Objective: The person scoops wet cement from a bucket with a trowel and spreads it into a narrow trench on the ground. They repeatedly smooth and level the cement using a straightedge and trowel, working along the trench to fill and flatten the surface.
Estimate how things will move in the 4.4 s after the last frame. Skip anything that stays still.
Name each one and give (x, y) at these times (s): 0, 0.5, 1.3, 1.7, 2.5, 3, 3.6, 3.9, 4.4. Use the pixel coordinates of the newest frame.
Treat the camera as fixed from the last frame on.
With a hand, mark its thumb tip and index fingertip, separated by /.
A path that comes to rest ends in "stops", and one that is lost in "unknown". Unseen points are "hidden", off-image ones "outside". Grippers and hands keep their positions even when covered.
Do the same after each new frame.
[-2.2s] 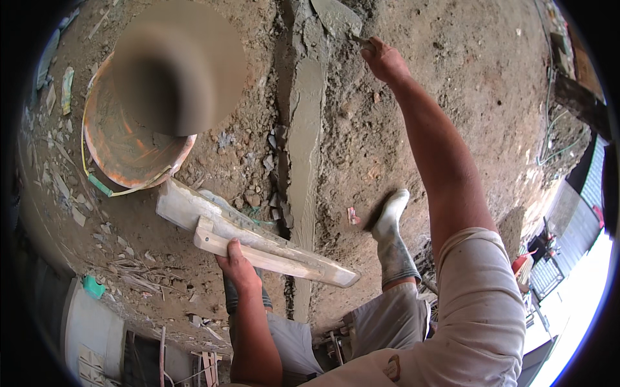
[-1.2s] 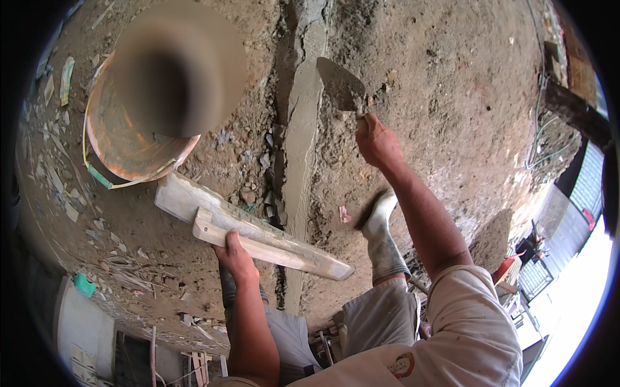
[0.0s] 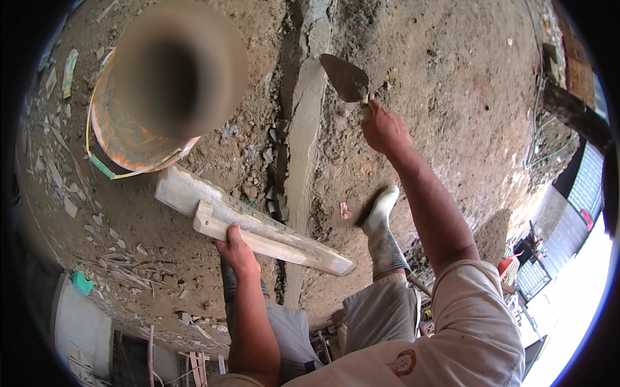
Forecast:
pointed metal trowel: (351, 83) (345, 82) (333, 59) (323, 119) (313, 189) (232, 65) (173, 124) (169, 131) (326, 56)
long wooden straightedge float with handle: (247, 226) (247, 227) (250, 226) (251, 226) (247, 228) (245, 226) (227, 222) (232, 222) (267, 224)
left hand: (232, 224)/(221, 219) (232, 224)/(221, 219) (237, 227)/(226, 220) (237, 227)/(225, 221) (235, 227)/(224, 221) (238, 221)/(225, 214) (220, 219)/(216, 220) (212, 215)/(212, 214) (231, 218)/(224, 215)
right hand: (367, 111)/(372, 109) (365, 118)/(368, 115) (355, 91)/(359, 83) (360, 135)/(359, 125) (349, 195)/(347, 188) (311, 96)/(298, 72) (192, 130)/(205, 117) (205, 135)/(205, 119) (344, 125)/(352, 103)

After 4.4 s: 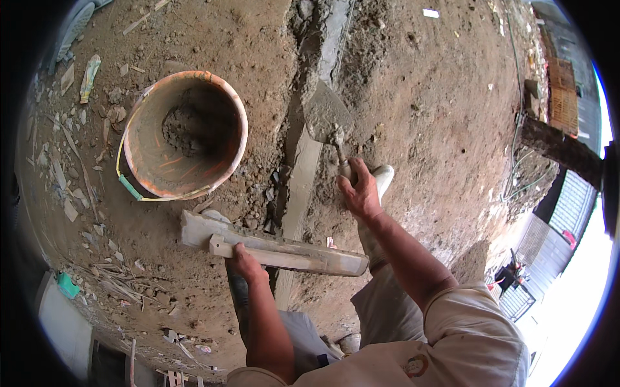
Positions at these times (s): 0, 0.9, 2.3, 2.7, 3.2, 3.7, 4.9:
pointed metal trowel: (330, 121) (347, 88) (315, 104) (209, 113) (219, 132) (216, 150) (365, 84)
long wooden straightedge float with handle: (268, 251) (273, 249) (267, 238) (261, 237) (259, 237) (260, 236) (268, 243)
left hand: (239, 243)/(231, 241) (245, 242)/(236, 240) (251, 234)/(238, 232) (249, 233)/(240, 233) stops
right hand: (340, 177)/(347, 160) (359, 121)/(366, 115) (355, 150)/(349, 130) (239, 104)/(238, 100) (244, 118)/(243, 115) (266, 152)/(256, 140) (362, 121)/(373, 113)

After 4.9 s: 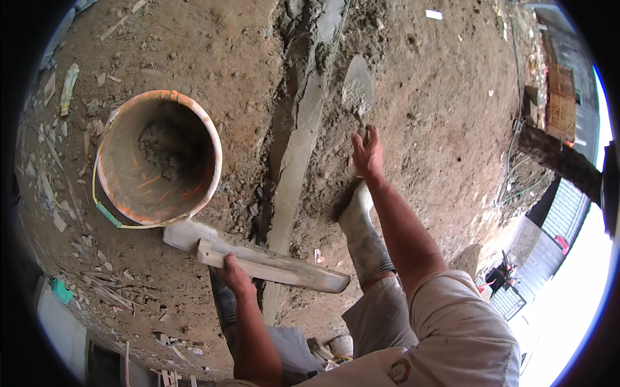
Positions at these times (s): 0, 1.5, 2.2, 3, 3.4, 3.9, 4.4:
pointed metal trowel: (358, 93) (339, 80) (356, 71) (315, 139) (346, 55) (311, 156) (351, 91)
right hand: (354, 135)/(366, 125) (362, 118)/(366, 109) (384, 93)/(385, 90) (345, 153)/(347, 144) (366, 80)/(370, 69) (348, 172)/(351, 163) (366, 126)/(369, 115)

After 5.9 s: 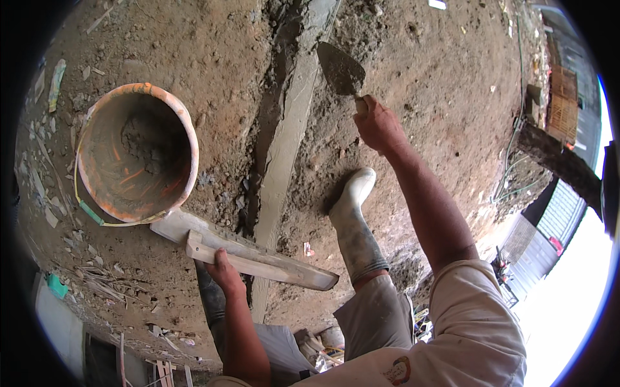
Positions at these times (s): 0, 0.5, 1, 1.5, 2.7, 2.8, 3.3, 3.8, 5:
pointed metal trowel: (345, 74) (336, 80) (331, 58) (306, 139) (287, 88) (230, 91) (150, 151) (156, 172) (360, 53)
long wooden straightedge float with handle: (241, 254) (241, 255) (241, 255) (243, 255) (241, 254) (240, 252) (229, 251) (224, 253) (242, 257)
right hand: (362, 113)/(366, 103) (355, 114)/(358, 102) (345, 96)/(356, 88) (337, 161)/(340, 153) (334, 155)/(334, 128) (309, 146)/(294, 115) (174, 156)/(180, 151) (177, 178)/(186, 169) (331, 103)/(349, 91)

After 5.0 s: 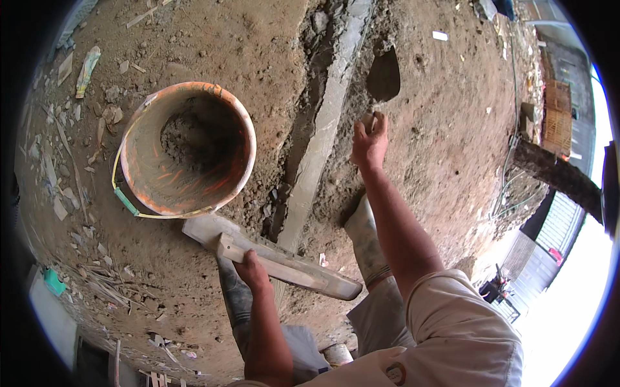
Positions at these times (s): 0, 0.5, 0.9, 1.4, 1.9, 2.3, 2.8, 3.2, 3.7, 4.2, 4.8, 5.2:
pointed metal trowel: (383, 83) (373, 82) (357, 90) (347, 98) (350, 100) (359, 93) (365, 87) (365, 70) (351, 99) (365, 81) (359, 75) (350, 70)
right hand: (358, 124)/(373, 114) (377, 115)/(383, 111) (364, 114)/(367, 117) (352, 126)/(357, 125) (356, 127)/(361, 128) (364, 116)/(370, 115) (377, 111)/(378, 110) (370, 100)/(373, 100) (354, 133)/(362, 129) (370, 106)/(375, 107) (367, 109)/(373, 106) (356, 95)/(358, 99)

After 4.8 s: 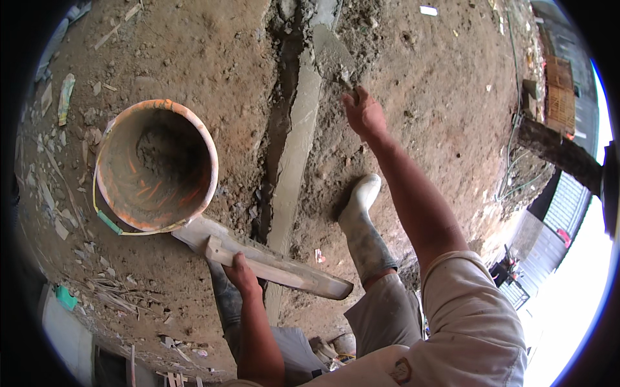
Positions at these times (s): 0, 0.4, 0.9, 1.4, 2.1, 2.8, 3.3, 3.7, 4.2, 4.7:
pointed metal trowel: (334, 60) (326, 55) (336, 71) (321, 62) (319, 66) (314, 117) (327, 49) (311, 159) (175, 152) (153, 140)
long wooden straightedge float with handle: (259, 261) (257, 263) (259, 262) (259, 261) (258, 261) (261, 262) (259, 263) (262, 261) (251, 257) (242, 254)
right hand: (346, 96)/(353, 93) (335, 81)/(340, 86) (342, 101)/(350, 101) (338, 94)/(343, 92) (334, 97)/(341, 97) (341, 140)/(346, 136) (346, 75)/(350, 68) (347, 187)/(348, 172) (238, 160)/(224, 146) (183, 143)/(182, 138)

